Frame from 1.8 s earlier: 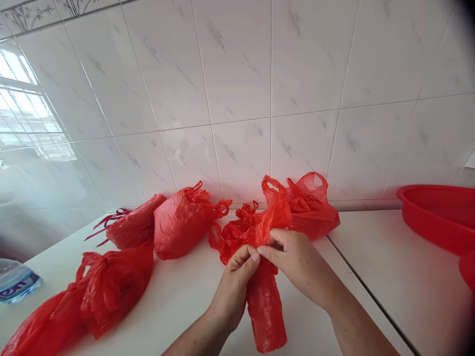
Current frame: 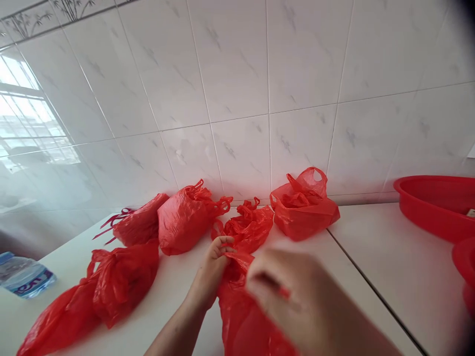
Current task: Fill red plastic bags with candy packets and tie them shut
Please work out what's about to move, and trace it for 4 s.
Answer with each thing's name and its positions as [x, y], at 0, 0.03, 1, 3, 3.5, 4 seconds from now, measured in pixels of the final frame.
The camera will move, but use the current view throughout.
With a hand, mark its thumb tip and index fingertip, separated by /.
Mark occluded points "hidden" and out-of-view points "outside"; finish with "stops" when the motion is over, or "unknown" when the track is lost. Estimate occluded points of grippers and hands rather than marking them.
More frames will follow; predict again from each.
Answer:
red plastic bag: [245, 311] [238, 299] [272, 302] [270, 277] [270, 277] [278, 285]
right hand: [259, 275]/[261, 283] [249, 295]/[253, 304] [313, 316]/[299, 295] unknown

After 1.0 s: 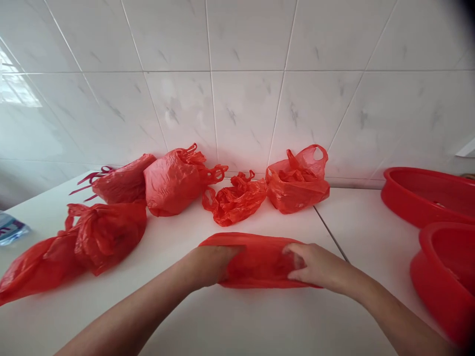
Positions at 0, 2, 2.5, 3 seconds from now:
red plastic bag: [258, 261] [262, 241] [262, 241] [268, 248]

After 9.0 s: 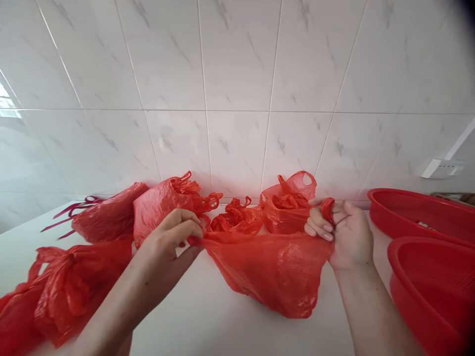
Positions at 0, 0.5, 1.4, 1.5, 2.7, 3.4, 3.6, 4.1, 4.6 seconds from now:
red plastic bag: [273, 269] [265, 309] [268, 296] [268, 299] [261, 303] [263, 297] stops
left hand: [199, 245]/[198, 250] [250, 251]/[250, 238] [245, 245]/[242, 249] [256, 257]/[249, 245] [244, 244]/[237, 251] [239, 252]/[248, 261] [238, 253]/[251, 261] [240, 257]/[254, 259] [249, 254]/[262, 264]
right hand: [338, 201]/[316, 206] [244, 261]/[238, 245] [274, 223]/[279, 255] [270, 225]/[274, 254] [257, 260]/[256, 223] [266, 250]/[252, 238] [259, 265]/[249, 243] [262, 246]/[256, 247] [264, 249]/[255, 242]

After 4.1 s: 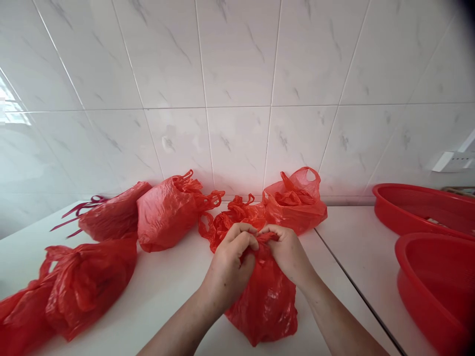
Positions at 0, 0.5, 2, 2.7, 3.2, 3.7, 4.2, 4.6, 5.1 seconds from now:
red plastic bag: [263, 297] [266, 297] [270, 306] [124, 312] [105, 319] stops
red plastic bag: [234, 218] [234, 218] [234, 218] [234, 218] [240, 232] [244, 252] [249, 249] [276, 255] [266, 290]
crumpled red plastic bag: hidden hidden hidden hidden [209, 226] [225, 238] [216, 232] [209, 230] [206, 241]
left hand: [241, 255]/[256, 257] [250, 252]/[264, 262] [255, 345]/[276, 308] [122, 292]/[142, 254] [230, 261]/[234, 228] [229, 271]/[237, 274] [204, 252]/[211, 247] [196, 245]/[197, 228] [266, 285]/[235, 235]
right hand: [264, 244]/[258, 245] [266, 247]/[256, 240] [272, 240]/[274, 246] [274, 235]/[275, 236] [248, 257]/[244, 248] [251, 248]/[252, 235] [282, 244]/[282, 246] [311, 227]/[322, 229] unknown

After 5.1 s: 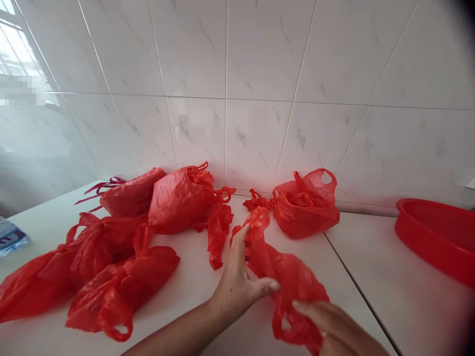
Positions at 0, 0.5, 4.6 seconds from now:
red plastic bag: [286, 282] [285, 277] [250, 246]
left hand: [276, 279]/[247, 228] [241, 249]/[239, 250] [227, 232]/[236, 231]

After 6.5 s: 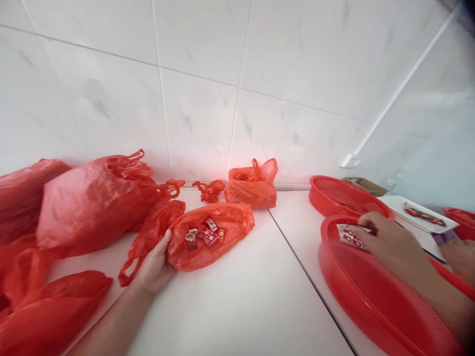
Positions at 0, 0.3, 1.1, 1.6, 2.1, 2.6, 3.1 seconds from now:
red plastic bag: [210, 235] [209, 235] [209, 223] [209, 209] [210, 224] stops
red and white candy packet: [353, 236] [244, 243] [194, 228] hidden hidden hidden hidden
left hand: [175, 233]/[185, 228] [175, 233]/[187, 228] [176, 230]/[172, 204] [159, 186]/[162, 180] [204, 199]/[205, 190] [197, 211]/[198, 216] [197, 210]/[194, 218]
right hand: [344, 226]/[354, 230] [247, 233]/[255, 238] [242, 197]/[244, 200] [259, 175]/[257, 187] [202, 199]/[205, 210] [211, 202]/[199, 210] [215, 211]/[211, 204]

